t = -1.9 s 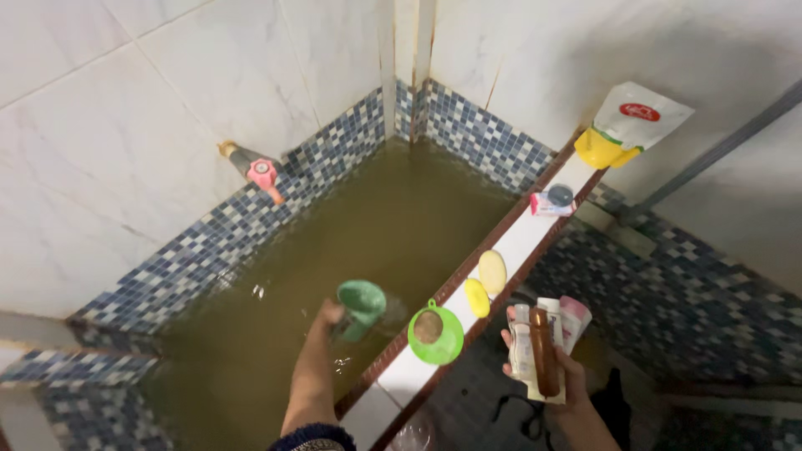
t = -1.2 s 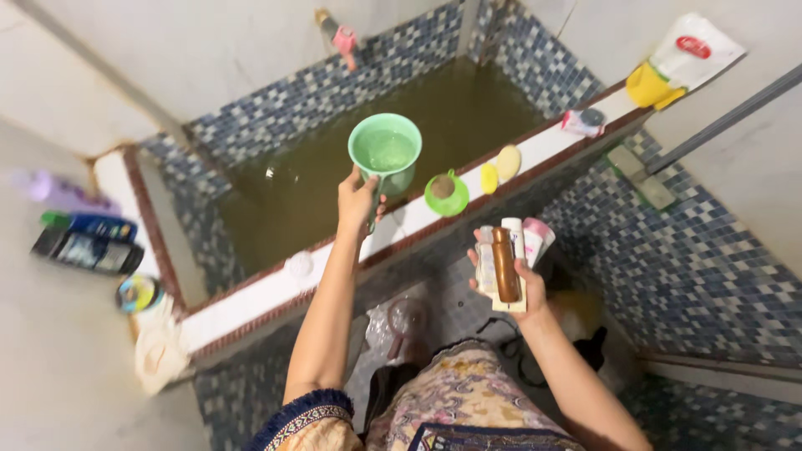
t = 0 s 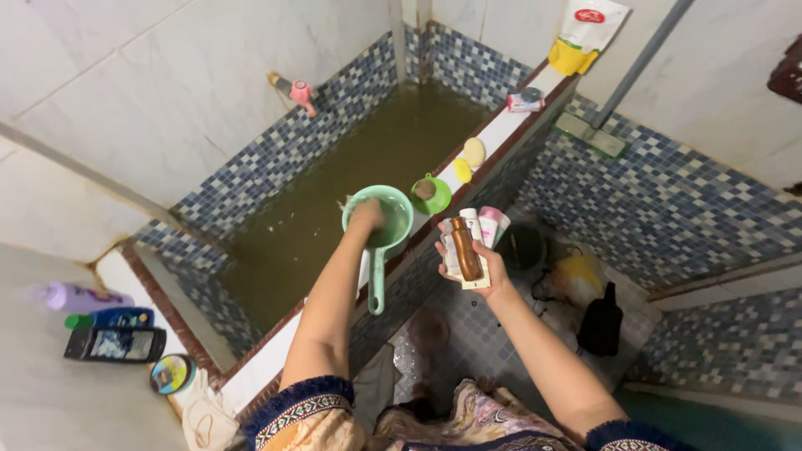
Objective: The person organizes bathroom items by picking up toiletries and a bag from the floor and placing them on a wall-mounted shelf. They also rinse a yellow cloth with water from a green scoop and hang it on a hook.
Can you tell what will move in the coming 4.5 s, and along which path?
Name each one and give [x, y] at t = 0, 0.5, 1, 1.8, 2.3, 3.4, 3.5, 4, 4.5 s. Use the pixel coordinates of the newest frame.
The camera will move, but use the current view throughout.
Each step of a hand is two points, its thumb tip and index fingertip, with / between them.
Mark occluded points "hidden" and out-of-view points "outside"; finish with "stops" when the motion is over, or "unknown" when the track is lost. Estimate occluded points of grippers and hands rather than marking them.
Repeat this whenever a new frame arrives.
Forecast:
brown bottle and small clear bottle: [462, 249] [450, 246] [448, 249] [447, 252] [461, 260] [508, 275] [519, 276] [619, 278] outside
bunch of toothpaste and skincare tubes: [484, 237] [471, 235] [466, 238] [465, 241] [470, 242] [530, 282] [543, 283] [653, 302] outside
left hand: [388, 213]/[381, 213] [424, 203]/[422, 209] [383, 212]/[376, 218] [386, 212]/[385, 219] [446, 254]/[460, 239] [507, 274]/[524, 254] [519, 274]/[537, 252] [631, 282]/[624, 236] outside/[800, 253]
right hand: [476, 242]/[452, 223] [461, 238]/[446, 228] [458, 238]/[439, 228] [458, 240]/[437, 230] [469, 243]/[450, 238] [524, 275]/[511, 266] [535, 276]/[521, 265] [631, 295]/[616, 282] [782, 318]/[796, 295]

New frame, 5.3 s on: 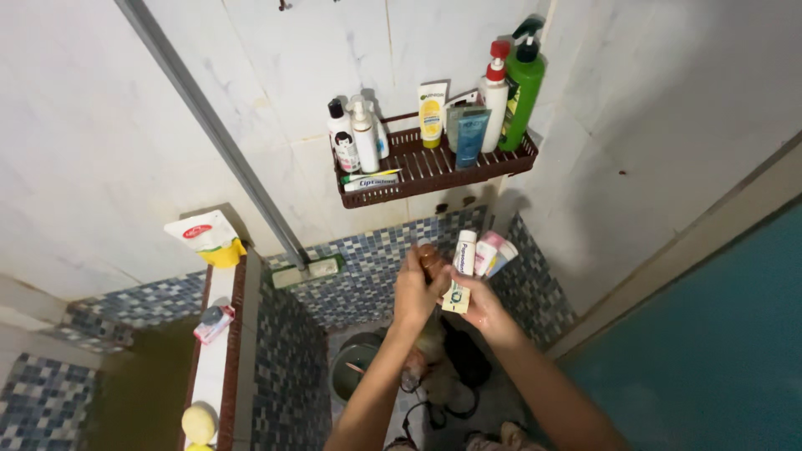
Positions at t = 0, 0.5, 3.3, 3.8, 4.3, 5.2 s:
brown bottle and small clear bottle: [429, 262] [440, 229] outside hidden hidden hidden
bunch of toothpaste and skincare tubes: [477, 261] [482, 237] [457, 177] [421, 244] [351, 401] outside
left hand: [449, 269]/[416, 244] [458, 244]/[431, 209] outside [382, 243]/[362, 234] [345, 416]/[338, 410] outside
right hand: [456, 275]/[449, 263] [457, 252]/[445, 244] [467, 172]/[461, 174] [421, 265]/[414, 264] [363, 421]/[349, 416] outside

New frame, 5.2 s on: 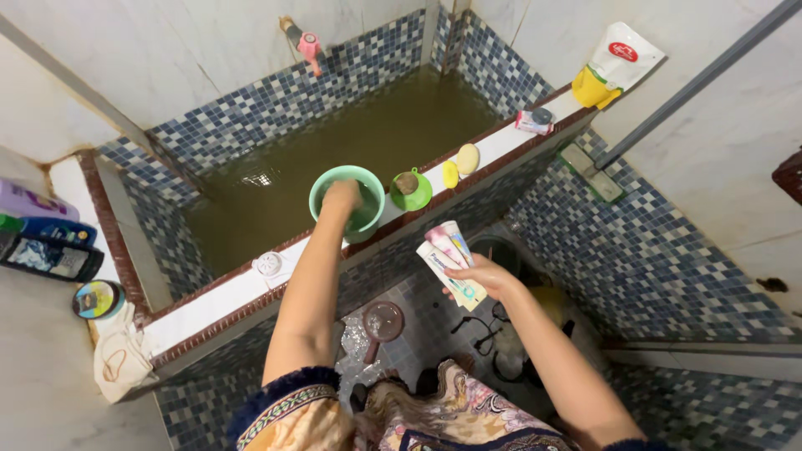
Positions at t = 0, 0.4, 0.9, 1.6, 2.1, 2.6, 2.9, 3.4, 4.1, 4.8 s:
bunch of toothpaste and skincare tubes: [452, 262] [429, 266] [404, 278] [355, 313] [229, 309] [230, 301] [219, 303] [216, 299] [205, 316] [205, 316]
left hand: [355, 194]/[351, 188] [422, 213]/[429, 226] [403, 304]/[401, 264] [333, 325]/[319, 313] [229, 306]/[212, 302] [219, 301]/[199, 303] [197, 304]/[169, 307] [196, 306]/[168, 302] [304, 262]/[301, 258] [347, 219]/[344, 215]
right hand: [447, 273]/[441, 266] [425, 269]/[427, 250] [422, 286]/[405, 263] [362, 318]/[356, 301] [254, 311]/[253, 294] [263, 305]/[275, 293] [258, 306]/[271, 295] [255, 308]/[268, 291] [387, 274]/[381, 288] [538, 293]/[530, 295]

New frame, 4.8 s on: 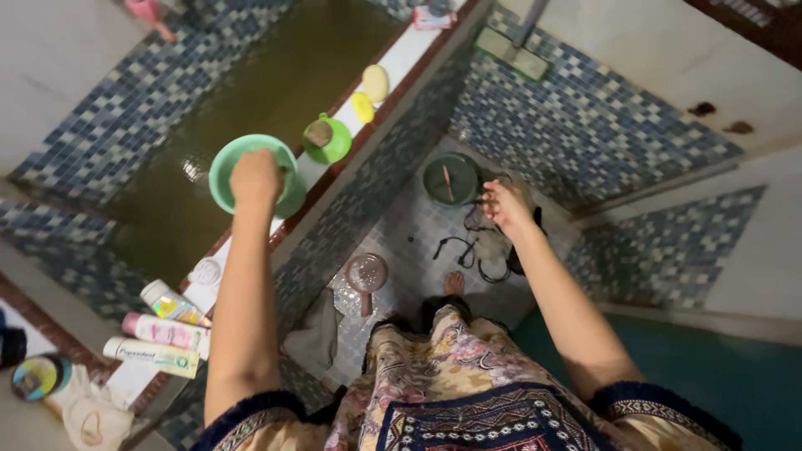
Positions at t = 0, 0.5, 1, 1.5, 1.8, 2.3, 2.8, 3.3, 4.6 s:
toothbrush and blue razors: [447, 180] [447, 180] [447, 180] [447, 180] [454, 193] [446, 197] [448, 195] [466, 185] [500, 174]
clear Listerine mouthwash bottle: hidden hidden hidden hidden [516, 196] [516, 196] [516, 196] [507, 210] [541, 170]
left hand: [274, 173]/[270, 170] [416, 208]/[415, 190] [468, 230]/[464, 228] [477, 208]/[476, 207] [465, 205]/[461, 201] [462, 205]/[460, 204] [457, 198]/[457, 196] [476, 183]/[475, 185] [506, 169]/[509, 171]
right hand: [495, 184]/[487, 188] [524, 233]/[520, 232] [509, 209]/[508, 212] [494, 197]/[493, 193] [489, 192]/[489, 189] [492, 184]/[491, 183] [491, 185]/[491, 187] [486, 229]/[490, 228] [514, 168]/[513, 171]

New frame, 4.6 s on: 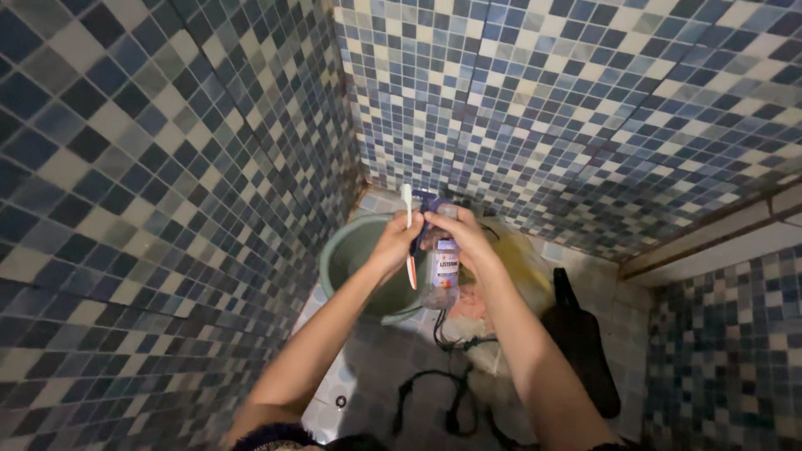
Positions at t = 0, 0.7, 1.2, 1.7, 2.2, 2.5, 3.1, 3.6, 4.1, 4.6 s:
toothbrush and blue razors: [414, 231] [226, 209] hidden hidden hidden hidden hidden hidden hidden hidden
left hand: [420, 216]/[431, 217] [238, 159]/[292, 148] unknown
right hand: [430, 215]/[431, 219] [210, 205]/[219, 185] unknown

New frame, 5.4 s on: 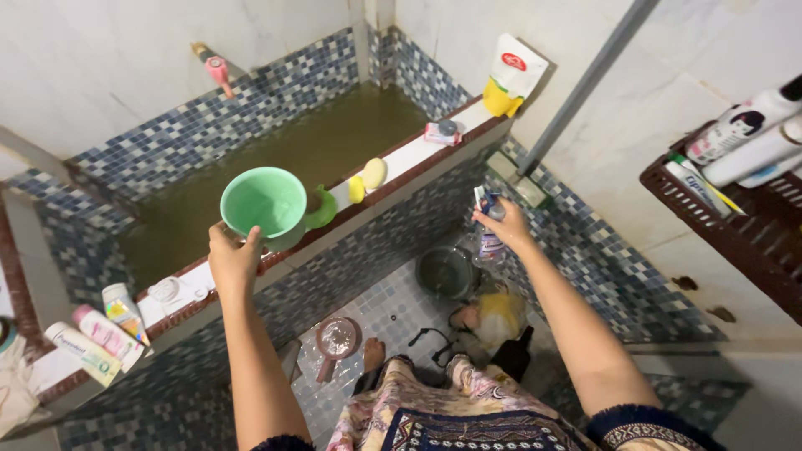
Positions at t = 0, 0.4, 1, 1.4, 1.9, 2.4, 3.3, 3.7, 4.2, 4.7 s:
green plastic water scoop: [264, 207] [256, 223] [259, 221] [272, 216] [272, 216] hidden hidden hidden hidden hidden
toothbrush and blue razors: [481, 209] [474, 210] [491, 210] [522, 223] [573, 258] [628, 272] [541, 257] [539, 252] [561, 262] [585, 267]
clear Listerine mouthwash bottle: [491, 238] [485, 236] [497, 241] [525, 258] [579, 308] [622, 336] outside outside outside outside
left hand: [257, 226]/[230, 221] [254, 244]/[228, 243] [259, 240]/[194, 235] [414, 203]/[402, 187] [584, 265]/[588, 261] [636, 273]/[643, 272] [550, 237]/[555, 236] [550, 233]/[553, 233] [574, 245]/[575, 245] [599, 262]/[599, 255]
right hand: [477, 214]/[481, 209] [470, 214]/[475, 209] [485, 216]/[491, 214] [518, 227]/[521, 225] [571, 278]/[581, 262] [626, 305]/[647, 280] outside outside outside outside

